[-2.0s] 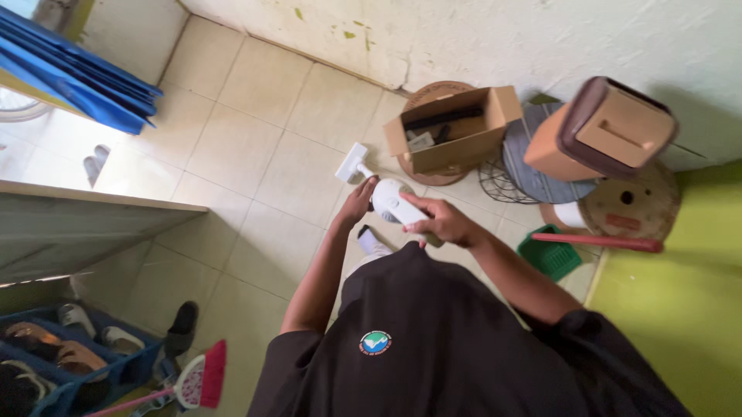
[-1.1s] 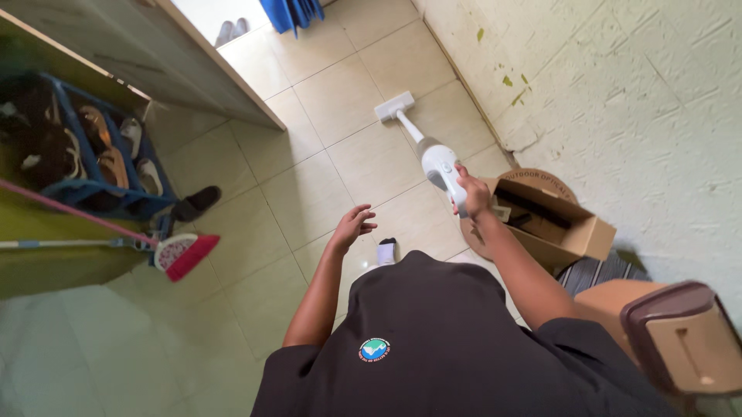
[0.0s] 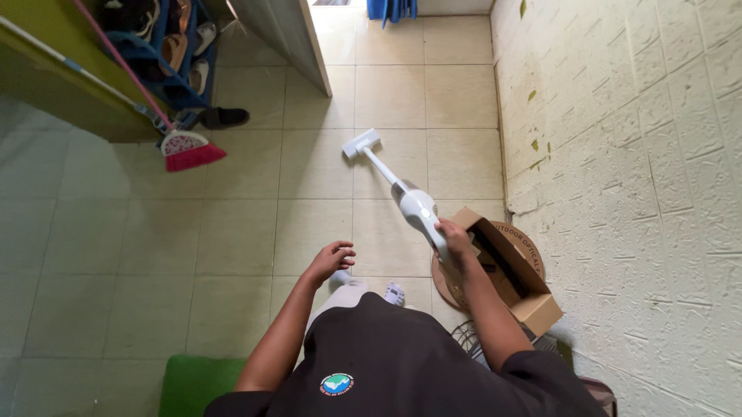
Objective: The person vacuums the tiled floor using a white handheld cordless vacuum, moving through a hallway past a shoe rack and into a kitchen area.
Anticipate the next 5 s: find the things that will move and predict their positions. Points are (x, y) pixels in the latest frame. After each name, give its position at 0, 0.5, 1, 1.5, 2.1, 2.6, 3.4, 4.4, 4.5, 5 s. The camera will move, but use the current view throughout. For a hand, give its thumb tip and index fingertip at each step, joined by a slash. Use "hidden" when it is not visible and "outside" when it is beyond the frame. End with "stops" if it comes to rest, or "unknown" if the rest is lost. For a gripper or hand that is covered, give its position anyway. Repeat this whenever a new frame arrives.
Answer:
white cordless stick vacuum: (414, 204) (407, 217) (329, 297) (267, 284) (248, 329) (249, 307) (308, 267) (309, 157) (309, 151) (317, 183)
left hand: (347, 249)/(352, 246) (321, 263)/(328, 259) (274, 293)/(283, 288) (237, 323)/(248, 315) (236, 327)/(247, 320) (226, 341)/(237, 333) (232, 331)/(243, 323) (242, 226)/(252, 224) (247, 222)/(256, 220) (243, 210)/(253, 209)
right hand: (439, 224)/(433, 220) (440, 234)/(432, 241) (354, 319)/(367, 328) (285, 301)/(298, 310) (253, 348)/(252, 338) (247, 343)/(259, 305) (325, 302)/(335, 261) (328, 186)/(329, 156) (331, 181)/(331, 152) (333, 219)/(339, 190)

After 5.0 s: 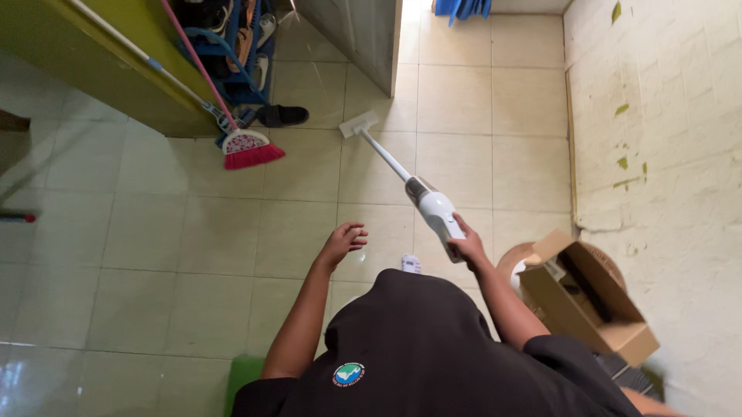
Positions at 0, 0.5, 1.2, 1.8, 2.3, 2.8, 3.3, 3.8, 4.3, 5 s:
white cordless stick vacuum: (430, 203) (454, 256) (478, 326) (507, 390) (497, 369) (493, 349) (482, 414) outside outside (365, 406)
left hand: (357, 229)/(362, 227) (350, 261)/(357, 260) (378, 284)/(385, 283) (404, 314)/(410, 311) (389, 361)/(393, 354) (370, 381)/(373, 373) (363, 368)/(368, 360) (319, 391)/(327, 383) (293, 398)/(302, 389) (285, 398)/(295, 390)
right hand: (450, 242)/(452, 211) (475, 302)/(483, 278) (486, 388)/(506, 354) outside/(539, 404) outside/(524, 380) (516, 400)/(520, 359) outside outside outside outside

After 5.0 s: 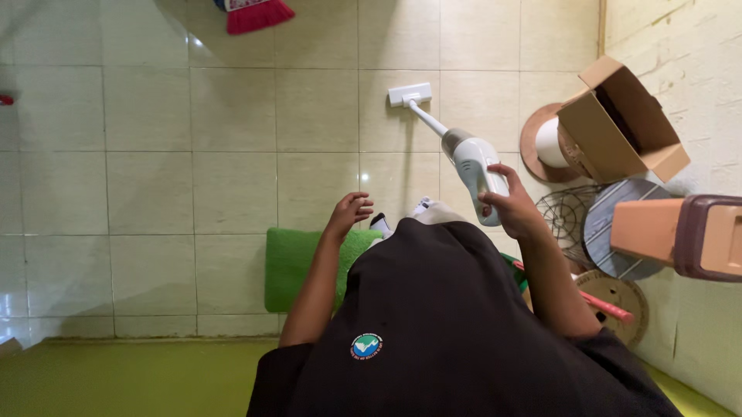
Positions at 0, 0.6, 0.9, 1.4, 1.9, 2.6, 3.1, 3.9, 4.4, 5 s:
white cordless stick vacuum: (468, 154) (468, 98) (480, 37) outside outside outside outside outside outside outside
left hand: (360, 200)/(366, 197) (355, 170)/(361, 168) (370, 116)/(374, 115) (369, 80)/(373, 79) (372, 12)/(377, 15) outside outside outside outside outside
right hand: (482, 198)/(489, 169) (478, 143)/(485, 115) (491, 79)/(497, 54) (500, 22)/(504, 2) outside outside outside outside outside outside

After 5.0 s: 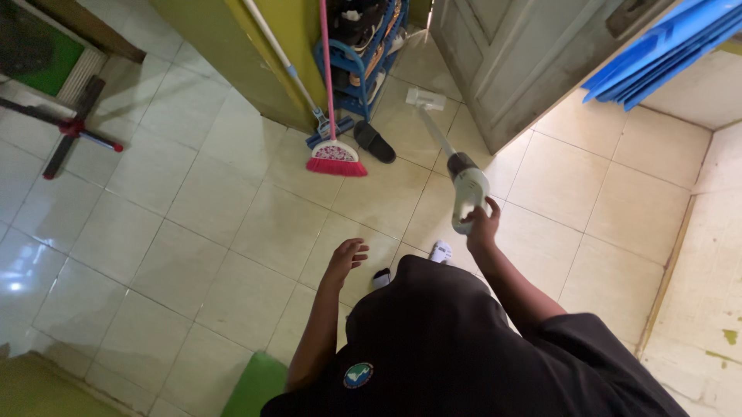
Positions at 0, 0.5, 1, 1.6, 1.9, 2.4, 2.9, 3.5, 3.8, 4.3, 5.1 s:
white cordless stick vacuum: (467, 180) (487, 237) (533, 327) outside outside outside outside (575, 307) (583, 317) (597, 393) (603, 377)
left hand: (357, 243)/(364, 241) (383, 240)/(390, 240) (422, 262)/(428, 264) (442, 299)/(447, 300) (455, 353)/(458, 354) (442, 387)/(446, 386) (457, 353)/(461, 353) (468, 284)/(472, 286) (483, 279)/(486, 282) (498, 297)/(499, 302) (493, 293)/(494, 298)
right hand: (474, 208)/(487, 196) (502, 278)/(513, 263) (552, 380)/(566, 369) outside outside outside outside (562, 330)/(574, 323) (566, 342)/(581, 338) outside (587, 412)/(596, 409)

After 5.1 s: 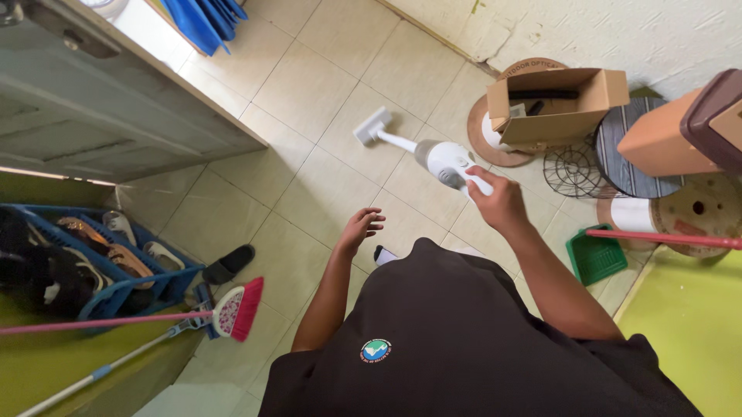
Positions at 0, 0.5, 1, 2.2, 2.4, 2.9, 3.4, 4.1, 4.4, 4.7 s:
white cordless stick vacuum: (442, 160) (409, 168) (421, 121) (346, 2) outside outside outside outside outside outside
left hand: (372, 214)/(380, 211) (362, 216)/(367, 212) (350, 205)/(354, 201) (331, 44)/(336, 45) (305, 20)/(311, 21) (297, 26)/(300, 27) outside (317, 7)/(319, 10) (318, 5)/(321, 7) outside/(321, 1)
right hand: (468, 184)/(468, 173) (433, 210)/(423, 189) (450, 163)/(442, 140) (382, 34)/(364, 15) (357, 9)/outside outside outside outside outside outside

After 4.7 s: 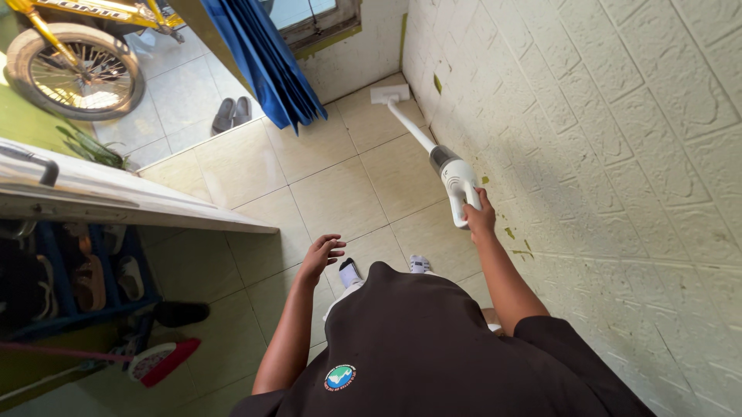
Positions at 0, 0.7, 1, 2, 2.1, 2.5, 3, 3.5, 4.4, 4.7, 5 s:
white cordless stick vacuum: (454, 173) (425, 197) (406, 183) (369, 194) (365, 191) (348, 189) (342, 179) (360, 212) (406, 222) (402, 238) (386, 239)
left hand: (333, 241)/(339, 237) (341, 235)/(347, 231) (329, 245)/(336, 240) (316, 257)/(322, 252) (314, 256)/(320, 250) (304, 269)/(309, 263) (302, 272)/(308, 266) (369, 248)/(341, 213) (424, 239)/(389, 203) (417, 256)/(384, 221) (403, 255)/(369, 223)
right hand: (465, 206)/(470, 189) (429, 241)/(431, 215) (417, 229)/(413, 202) (388, 241)/(380, 213) (381, 236)/(373, 209) (371, 231)/(361, 204) (360, 215)/(358, 190) (389, 251)/(375, 224) (435, 245)/(446, 224) (439, 270)/(440, 241) (426, 269)/(426, 239)

